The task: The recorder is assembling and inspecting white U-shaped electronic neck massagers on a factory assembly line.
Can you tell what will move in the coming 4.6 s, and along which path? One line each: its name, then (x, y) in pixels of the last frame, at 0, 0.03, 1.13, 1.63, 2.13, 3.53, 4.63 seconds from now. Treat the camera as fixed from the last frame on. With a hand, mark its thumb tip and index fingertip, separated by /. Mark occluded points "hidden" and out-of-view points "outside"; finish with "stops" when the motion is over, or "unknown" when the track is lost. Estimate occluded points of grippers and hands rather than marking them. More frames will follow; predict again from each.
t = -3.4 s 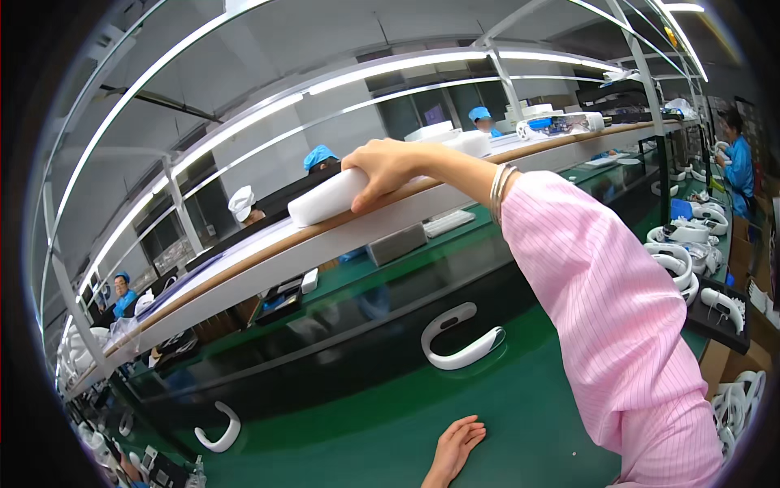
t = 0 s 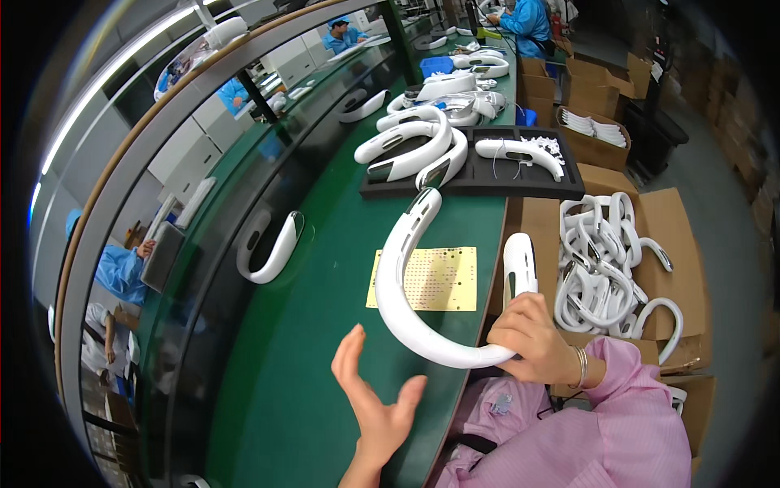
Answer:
white U-shaped neck massager: (420, 335) (421, 339) (404, 401) (404, 231) (396, 231) (487, 329) (592, 291)
left hand: (430, 377)/(384, 336) (415, 375)/(360, 331) (344, 371)/(350, 334) (295, 358)/(321, 342) (312, 344)/(350, 321) (483, 410)/(478, 370) (456, 401)/(466, 379)
right hand: (494, 359)/(490, 341) (493, 359)/(490, 341) (479, 321)/(470, 298) (495, 315)/(481, 282) (499, 281)/(467, 304) (534, 344)/(534, 329) (573, 291)/(568, 288)

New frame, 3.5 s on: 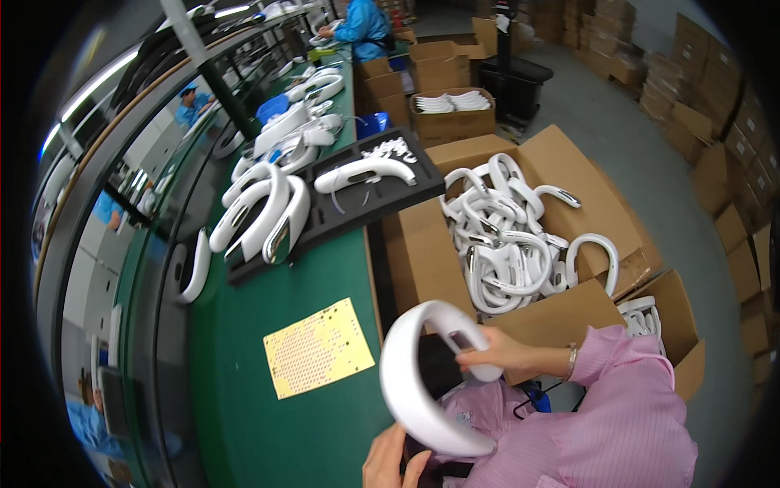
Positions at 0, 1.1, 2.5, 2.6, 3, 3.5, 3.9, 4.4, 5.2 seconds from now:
white U-shaped neck massager: (405, 366) (506, 265) hidden hidden hidden hidden hidden hidden hidden
left hand: (430, 456)/(404, 423) (406, 450)/(404, 427) outside outside outside outside outside outside outside
right hand: (459, 360)/(454, 343) (487, 273)/(480, 272) outside outside outside outside outside outside outside

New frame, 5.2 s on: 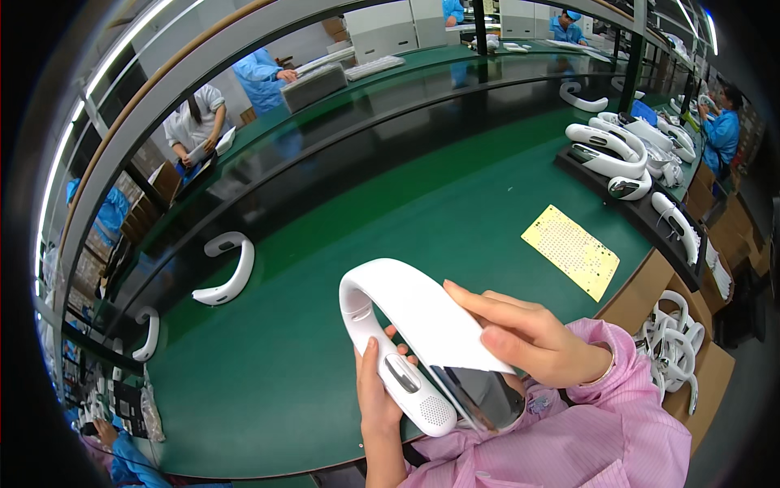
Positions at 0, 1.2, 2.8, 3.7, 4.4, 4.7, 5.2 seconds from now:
white U-shaped neck massager: (390, 287) (393, 377) (461, 124) stops
white U-shaped neck massager: (240, 271) (240, 271) (345, 264) (376, 283) (402, 250) (376, 301) (378, 336)
left hand: (373, 340)/(378, 325) (293, 330)/(343, 328) (313, 368)/(333, 323) (369, 343)/(402, 308) (353, 369)/(340, 324) (363, 336)/(354, 322) (389, 346)/(417, 330)
right hand: (483, 347)/(452, 294) (419, 277)/(423, 258) (468, 310)/(456, 290) (431, 320)/(421, 330) (480, 299)/(471, 280) (483, 360)/(444, 297) (439, 365)/(391, 315)

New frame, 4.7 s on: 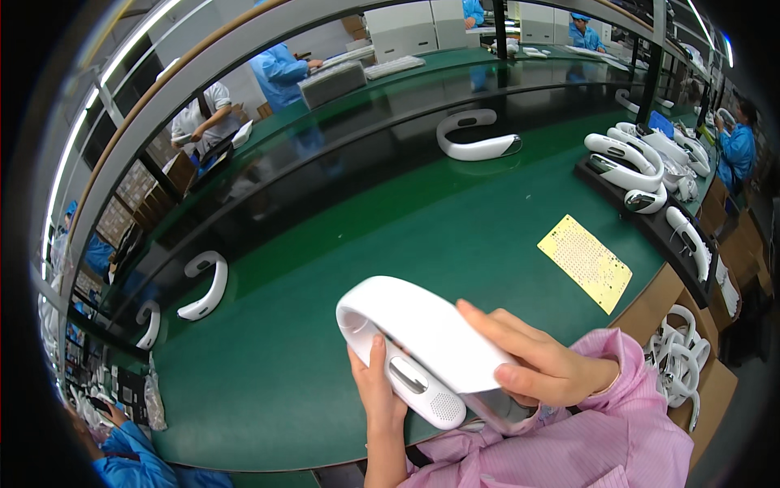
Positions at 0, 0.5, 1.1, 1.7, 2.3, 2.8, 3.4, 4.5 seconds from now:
white U-shaped neck massager: (396, 307) (394, 343) (445, 338) (400, 373) (511, 153) stops
white U-shaped neck massager: (216, 288) (216, 288) (216, 288) (216, 288) (257, 256) (244, 199) (346, 299) (382, 322)
left hand: (376, 338)/(367, 323) (401, 349)/(430, 334) (405, 409)/(374, 369) (310, 333)/(362, 339) (264, 282)/(244, 267) (259, 297)/(298, 287) (334, 371)/(365, 355) (398, 379)/(430, 350)
right hand: (497, 370)/(462, 306) (454, 373)/(411, 322) (486, 308)/(489, 267) (443, 280)/(443, 279) (404, 252)/(397, 260) (442, 299)/(446, 235) (483, 322)/(480, 293) (470, 310)/(477, 286)

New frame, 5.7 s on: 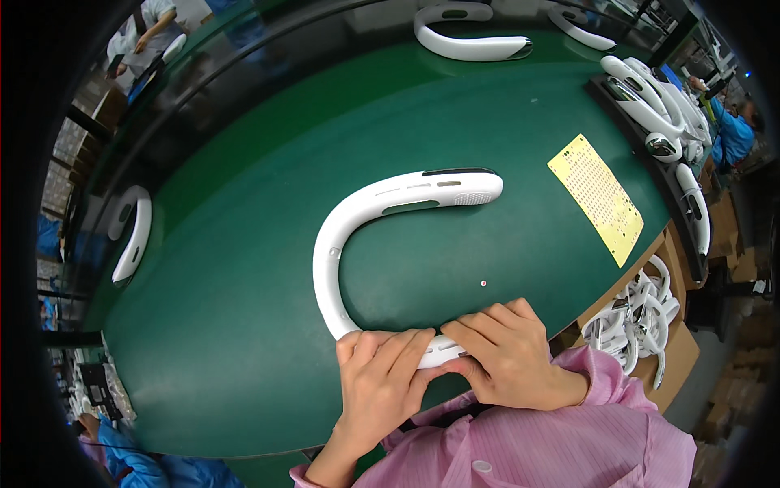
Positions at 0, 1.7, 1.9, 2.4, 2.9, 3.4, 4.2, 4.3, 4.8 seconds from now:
white U-shaped neck massager: (329, 250) hidden hidden hidden (315, 466) outside stops
white U-shaped neck massager: (141, 232) (141, 232) (141, 232) (141, 232) (141, 232) (231, 151) (367, 193) (367, 204) (369, 205)
left hand: (436, 365)/(425, 333) (352, 330)/(332, 287) (340, 418)/(354, 360) (222, 372)/(290, 329) (242, 284)/(289, 271) (216, 187)/(195, 167) (293, 420)/(341, 346) (300, 433)/(354, 368) (296, 418)/(359, 385)
right hand: (448, 362)/(454, 331) (514, 353)/(535, 285) (540, 327)/(568, 287) (567, 247)/(492, 249) (419, 195)/(420, 173) (365, 161)/(351, 171) (507, 296)/(484, 255) (504, 304)/(480, 264) (508, 307)/(488, 262)

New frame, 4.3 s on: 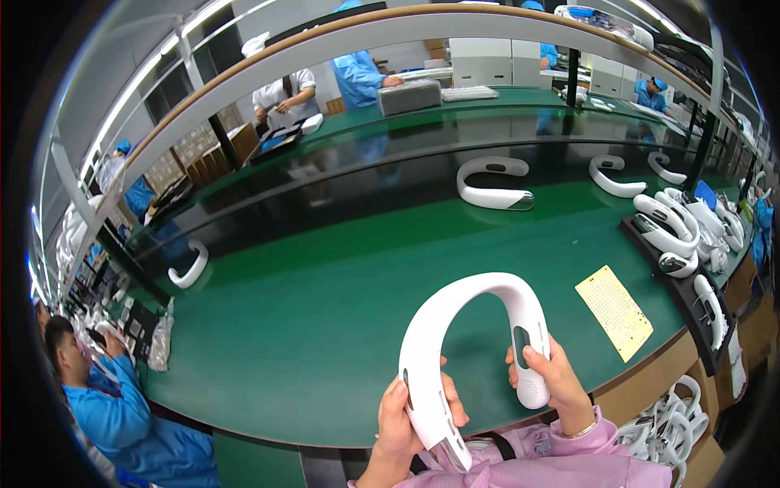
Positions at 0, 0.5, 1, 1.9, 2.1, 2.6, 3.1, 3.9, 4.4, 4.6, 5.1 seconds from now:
white U-shaped neck massager: (457, 293) (452, 296) (484, 300) (489, 282) (476, 295) (483, 321) (501, 332) (419, 266) (420, 196) stops
white U-shaped neck massager: (196, 268) (196, 268) (196, 268) (196, 268) (196, 268) (196, 268) (196, 268) (196, 268) (262, 248) (274, 236) (374, 161)
left hand: (392, 377)/(437, 353) (394, 369)/(438, 358) (467, 354)/(491, 346) (405, 365)/(397, 324) (403, 341)/(412, 325) (429, 344)/(448, 337) (427, 428)/(411, 359) (364, 294)/(373, 290) (263, 271)/(245, 262) (278, 255)/(265, 250) (354, 283)/(393, 287)
right hand: (525, 350)/(516, 333) (527, 349)/(521, 331) (501, 340)/(489, 340) (549, 334)/(533, 314) (542, 369)/(524, 321) (493, 364)/(486, 311) (533, 344)/(546, 298) (479, 226)/(477, 235) (428, 277)/(431, 252) (427, 275)/(431, 251) (491, 281)/(489, 250)

